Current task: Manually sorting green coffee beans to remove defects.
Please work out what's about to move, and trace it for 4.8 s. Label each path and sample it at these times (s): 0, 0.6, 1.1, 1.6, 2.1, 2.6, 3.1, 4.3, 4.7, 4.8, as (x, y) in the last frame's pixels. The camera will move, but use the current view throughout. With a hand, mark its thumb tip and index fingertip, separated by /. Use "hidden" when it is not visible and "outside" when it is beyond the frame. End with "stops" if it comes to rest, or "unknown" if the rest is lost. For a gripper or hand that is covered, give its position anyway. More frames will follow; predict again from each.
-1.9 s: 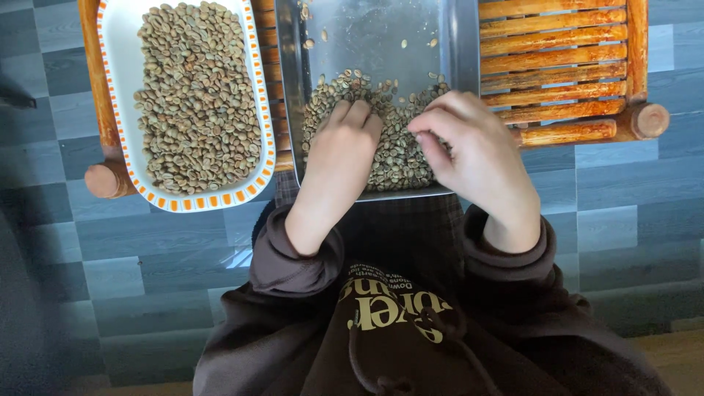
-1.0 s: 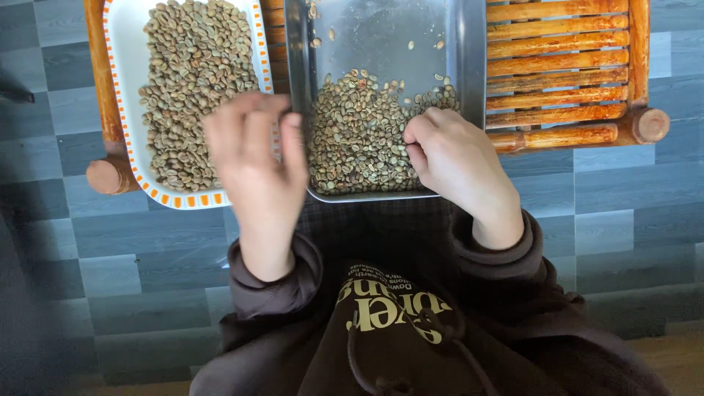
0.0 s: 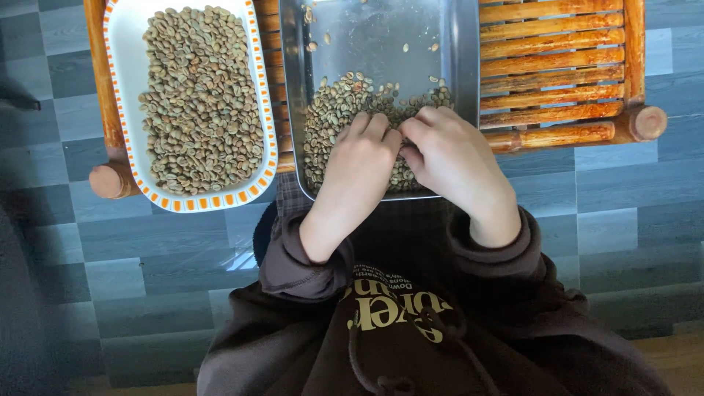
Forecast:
small pinch of green coffee beans: hidden hidden hidden hidden hidden hidden (401, 132) (396, 153) (396, 150) (404, 145)
left hand: (386, 144)/(390, 144) (370, 133)/(367, 138) (370, 159)/(358, 145) (364, 204)/(365, 199) (378, 205)/(386, 197) (395, 202)/(391, 192) (373, 150)/(376, 140) (389, 147)/(396, 142) (387, 150)/(394, 150) (378, 153)/(384, 152)
right hand: (410, 153)/(408, 143) (410, 145)/(412, 143) (437, 119)/(427, 124) (412, 105)/(401, 104) (379, 109)/(377, 108) (401, 141)/(390, 140) (430, 136)/(393, 113) (405, 150)/(398, 129) (408, 145)/(410, 122) (411, 139)/(415, 118)

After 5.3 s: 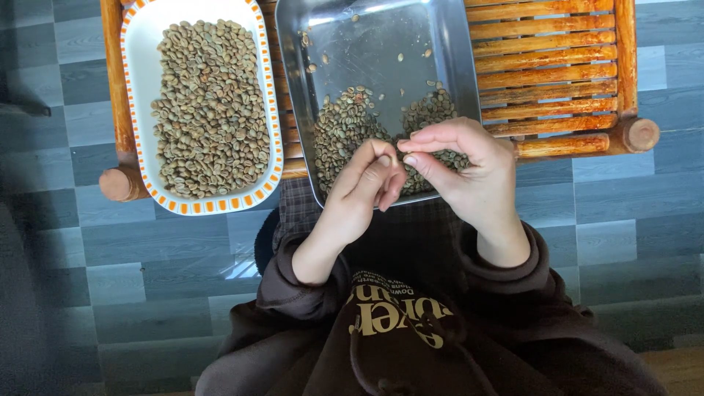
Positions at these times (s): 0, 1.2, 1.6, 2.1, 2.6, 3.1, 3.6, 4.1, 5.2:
left hand: (385, 157)/(398, 166) (263, 127)/(272, 127) (349, 153)/(352, 139) (392, 167)/(399, 163) (385, 170)/(379, 168) (259, 141)/(259, 148) (291, 143)/(286, 146) (379, 163)/(376, 146) (363, 162)/(357, 152)
right hand: (410, 152)/(414, 141) (426, 136)/(414, 127) (413, 145)/(405, 135) (392, 172)/(394, 167) (383, 172)/(383, 170) (406, 111)/(413, 96) (375, 156)/(365, 156) (379, 153)/(374, 157) (365, 156)/(358, 157)

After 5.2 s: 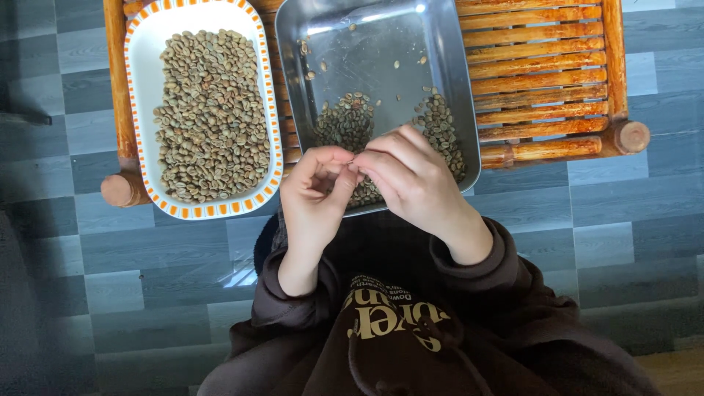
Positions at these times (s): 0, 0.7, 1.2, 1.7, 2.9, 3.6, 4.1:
single green coffee bean: (353, 166) (353, 161) (360, 162) (369, 165) hidden hidden hidden
left hand: (359, 167)/(352, 157) (352, 159)/(358, 153) (361, 162)/(365, 152) (367, 167)/(367, 150) (223, 138)/(217, 118) (265, 145)/(270, 140) (345, 154)/(353, 146)
right hand: (360, 161)/(354, 162) (383, 142)/(376, 143) (386, 146)/(380, 145) (374, 158)/(373, 156) (417, 111)/(408, 109) (357, 148)/(345, 143) (395, 148)/(372, 138)

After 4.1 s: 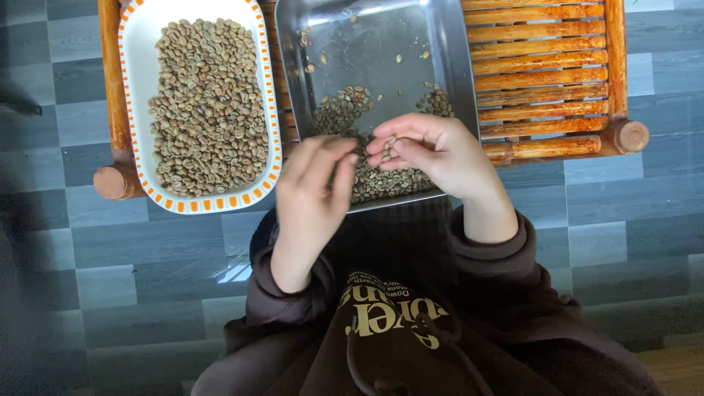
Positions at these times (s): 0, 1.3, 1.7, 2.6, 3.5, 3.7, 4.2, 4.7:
left hand: (348, 151)/(356, 143) (380, 154)/(382, 152) (371, 158)/(375, 156) (349, 158)/(363, 156) (373, 158)/(365, 146) (372, 161)/(360, 149) (362, 159)/(354, 150) (363, 136)/(354, 140)
right hand: (397, 146)/(375, 135) (387, 157)/(379, 130) (386, 160)/(374, 129) (404, 156)/(391, 154) (409, 133)/(403, 133) (404, 145)/(396, 143) (396, 165)/(391, 165) (418, 135)/(411, 138)

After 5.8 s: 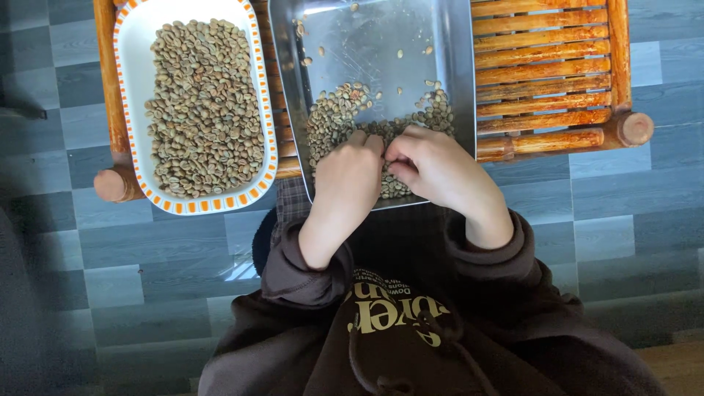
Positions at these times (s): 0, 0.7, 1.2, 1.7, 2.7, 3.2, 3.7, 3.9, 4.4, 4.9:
left hand: (375, 162)/(372, 159) (396, 154)/(395, 129) (364, 138)/(378, 149) (152, 129)/(184, 115) (334, 168)/(330, 150) (317, 161)/(321, 155) (325, 165)/(325, 159) (326, 165)/(325, 161) (325, 163)/(323, 161) (330, 161)/(330, 160)
right hand: (396, 172)/(395, 167) (413, 142)/(408, 148) (403, 156)/(377, 148) (403, 205)/(396, 198) (399, 166)/(366, 164) (389, 168)/(378, 147) (383, 144)/(374, 141) (386, 144)/(379, 148) (366, 156)/(352, 154) (375, 158)/(369, 159)

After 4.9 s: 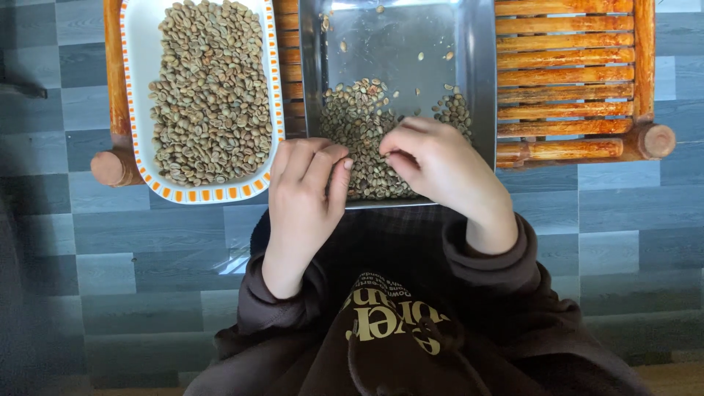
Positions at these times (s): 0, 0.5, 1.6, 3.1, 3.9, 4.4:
rectangular metal tray: (398, 96) (398, 95) (403, 99) (399, 95) (400, 73) (412, 69)
left hand: (348, 157)/(349, 155) (382, 168)/(386, 146) (365, 158)/(369, 146) (410, 201)/(419, 188) (419, 199)/(414, 189) (359, 192)/(355, 180)
right hand: (393, 156)/(386, 157) (404, 150)/(393, 147) (420, 138)/(390, 121) (437, 94)/(406, 71) (427, 135)/(425, 113) (407, 105)/(388, 80)

